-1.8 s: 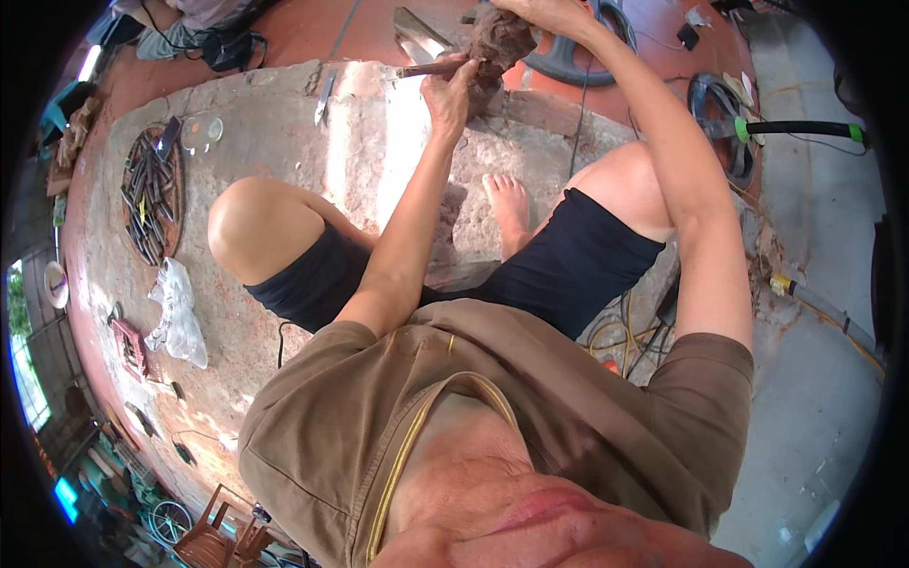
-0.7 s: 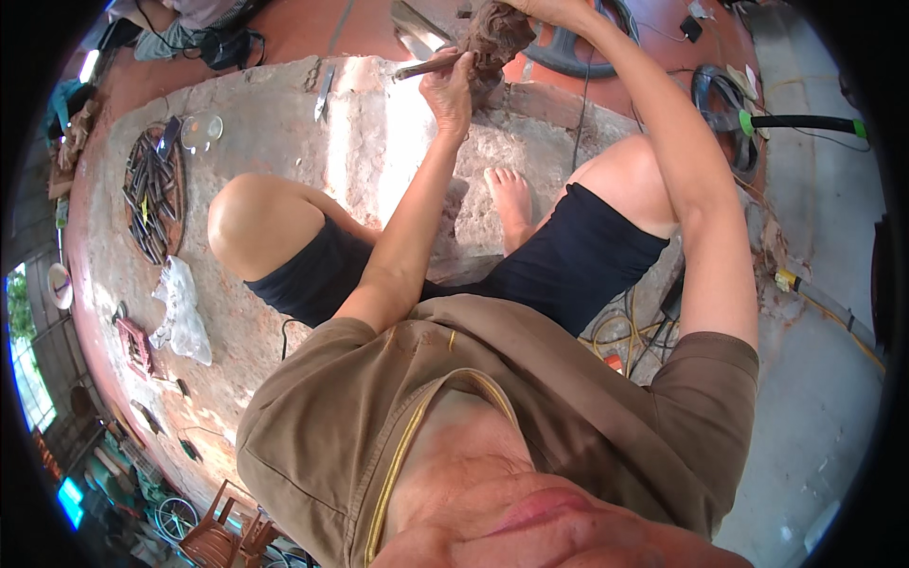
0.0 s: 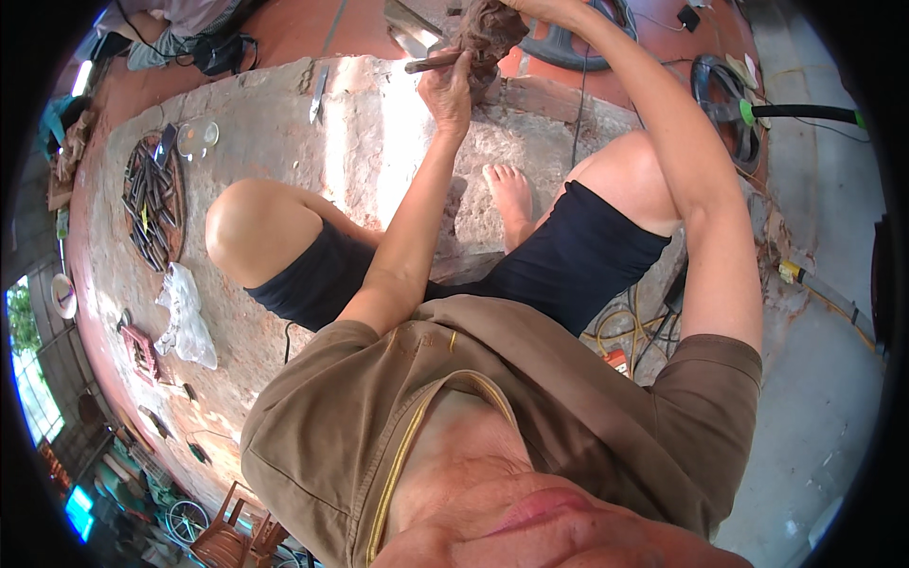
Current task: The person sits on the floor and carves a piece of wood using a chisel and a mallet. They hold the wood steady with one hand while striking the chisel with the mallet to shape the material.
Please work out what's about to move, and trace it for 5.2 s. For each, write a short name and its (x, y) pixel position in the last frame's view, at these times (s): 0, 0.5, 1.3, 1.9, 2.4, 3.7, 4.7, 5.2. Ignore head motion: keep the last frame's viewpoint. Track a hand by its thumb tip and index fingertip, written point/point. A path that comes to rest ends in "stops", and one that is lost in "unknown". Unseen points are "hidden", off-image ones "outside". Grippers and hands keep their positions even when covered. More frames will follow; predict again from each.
wood-handled carving chisel: (436, 61) (440, 71) (426, 52) (439, 55) (440, 55) (434, 45) (419, 11) (415, 2)
dark brown wooden carving: (489, 40) (486, 38) (487, 35) (489, 37) (494, 34) (478, 36) (461, 46) (454, 44)
left hand: (467, 54)/(462, 51) (463, 55)/(457, 54) (455, 46)/(448, 47) (465, 47)/(458, 49) (471, 47)/(464, 51) (456, 50)/(449, 49) (443, 20)/(434, 14) (434, 21)/(425, 11)

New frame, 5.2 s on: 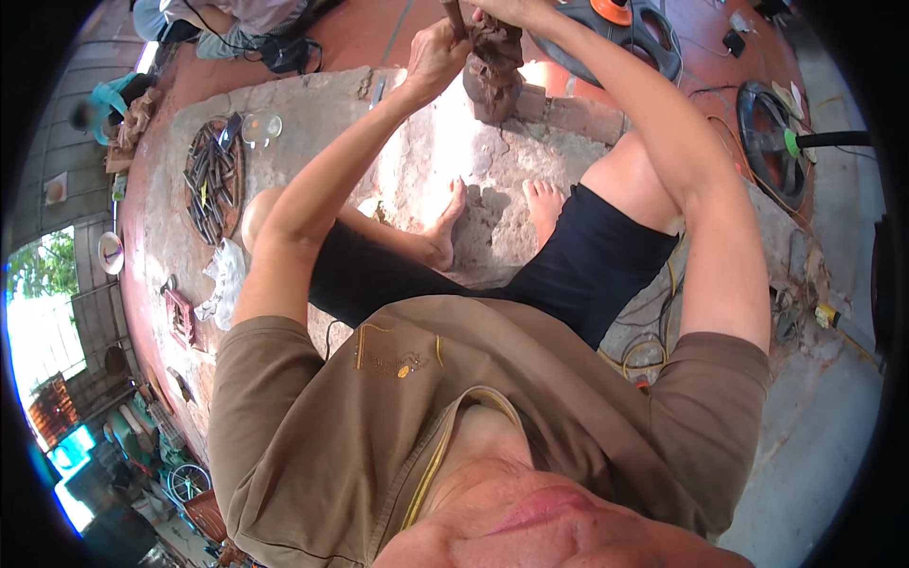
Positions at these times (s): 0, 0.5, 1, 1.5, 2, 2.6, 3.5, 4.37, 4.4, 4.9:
wood-handled carving chisel: (457, 23) (453, 25) (442, 33) (454, 22) (457, 39) (473, 70) (467, 40) (470, 37) (463, 36) (442, 38)
left hand: (474, 41)/(467, 31) (478, 35)/(471, 34) (468, 43)/(465, 45) (487, 34)/(477, 32) (486, 41)/(477, 40) (479, 45)/(479, 44) (484, 47)/(475, 47) (476, 49)/(469, 49) stops

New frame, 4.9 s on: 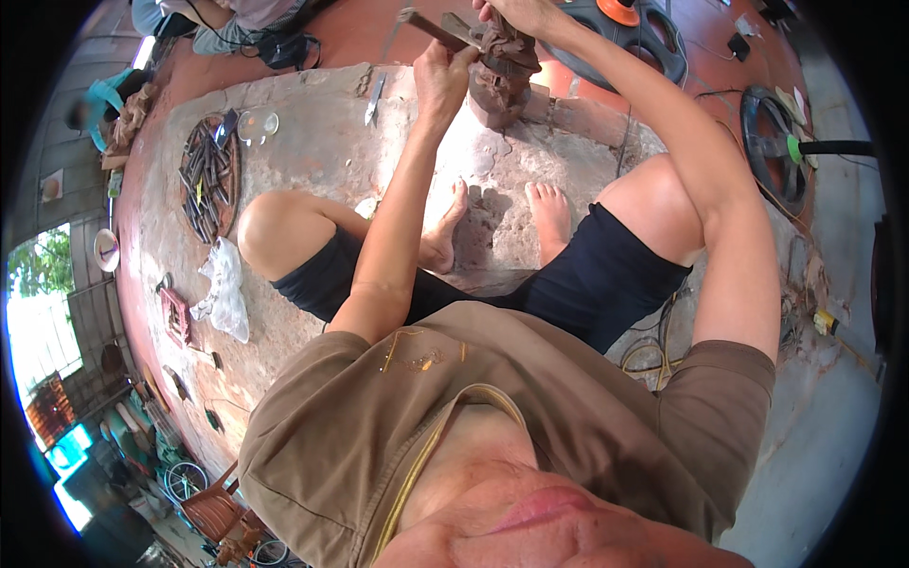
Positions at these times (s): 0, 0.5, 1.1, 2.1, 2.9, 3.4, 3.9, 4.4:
wood-handled carving chisel: (443, 34) (456, 28) (439, 22) (462, 10) (463, 8) (461, 11) (428, 32) (424, 39)
left hand: (472, 48)/(465, 45) (475, 48)/(469, 41) (476, 29)/(470, 23) (489, 33)/(480, 21) (485, 33)/(478, 22) (475, 42)/(468, 30) (463, 46)/(461, 41) (462, 48)/(463, 45)
right hand: outside/(477, 7) outside/(480, 6) outside/(478, 4) (490, 0)/(483, 9) outside/(480, 10) outside/(476, 10) outside/(474, 4) (479, 4)/(472, 7)

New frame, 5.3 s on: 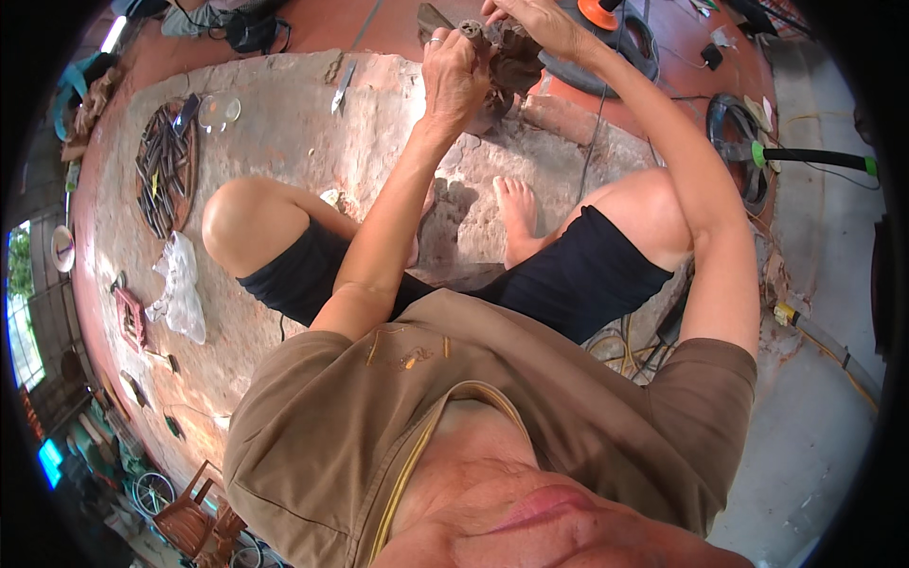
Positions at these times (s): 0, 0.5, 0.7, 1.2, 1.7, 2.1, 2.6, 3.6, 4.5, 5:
wood-handled carving chisel: (474, 37) (483, 20) (452, 20) (456, 20) (458, 23) (451, 22) (452, 32) (432, 31) (416, 50) (430, 53)
left hand: (492, 52)/(478, 49) (490, 43)/(486, 35) (470, 30)/(463, 23) (480, 33)/(476, 31) (488, 38)/(468, 46) (480, 36)/(470, 38) (477, 46)/(465, 42) (469, 43)/(465, 45) (453, 50)/(459, 54) (475, 54)/(474, 57)
right hand: (500, 4)/(491, 14) (504, 1)/(494, 15) (500, 2)/(492, 12) (497, 10)/(487, 11) outside/(490, 10) outside/(491, 10) (501, 14)/(490, 11) (505, 3)/(494, 17) (499, 39)/(505, 27) (509, 34)/(505, 24)

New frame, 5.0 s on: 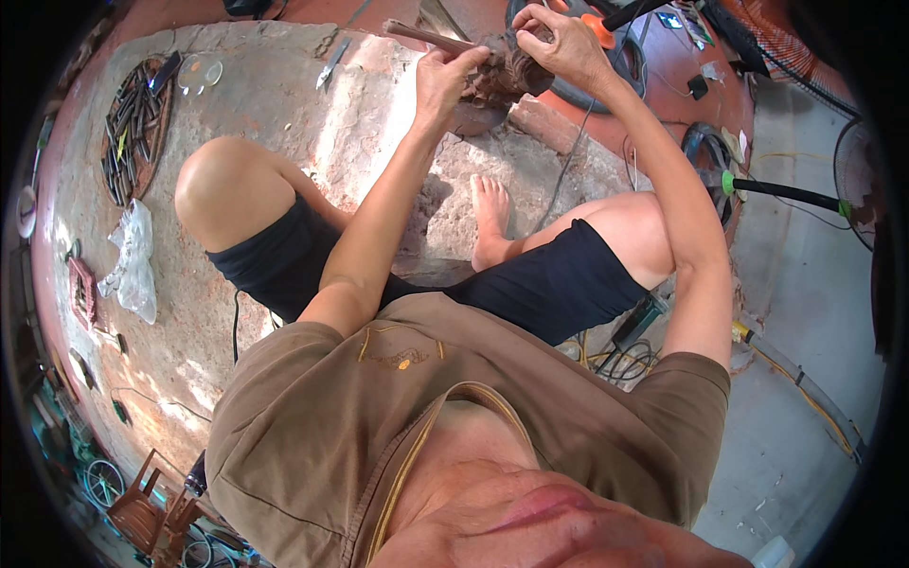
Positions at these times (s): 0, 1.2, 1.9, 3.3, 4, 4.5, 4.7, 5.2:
wood-handled carving chisel: (438, 40) (412, 37) (435, 39) (414, 29) (417, 25) (426, 19) (430, 20) (415, 37)
left hand: (483, 49)/(480, 51) (451, 42)/(446, 42) (479, 47)/(478, 40) (457, 33)/(462, 35) (458, 32)/(461, 36) (454, 36)/(452, 39) (471, 30)/(471, 36) (460, 36)/(464, 39)
right hand: (522, 36)/(519, 26) (499, 38)/(504, 31) (511, 39)/(509, 29) (506, 44)/(490, 20) (507, 44)/(489, 16) (519, 47)/(494, 17) (523, 45)/(502, 16) (525, 38)/(510, 13)

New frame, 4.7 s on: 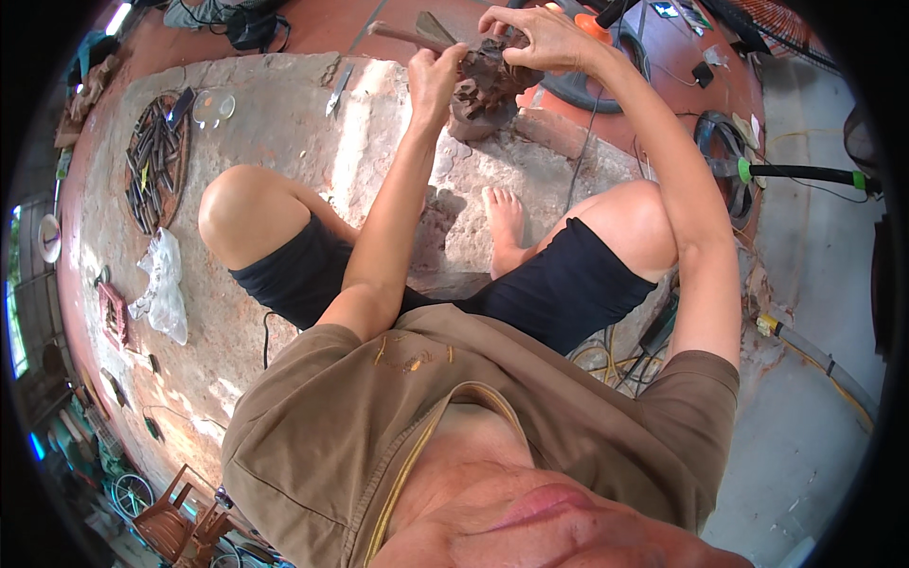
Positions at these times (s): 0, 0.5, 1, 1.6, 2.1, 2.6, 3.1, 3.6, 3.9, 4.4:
wood-handled carving chisel: (420, 41) (409, 59) (415, 68) (419, 70) (425, 71) (418, 73) (419, 65) (410, 53) (440, 39) (435, 35)

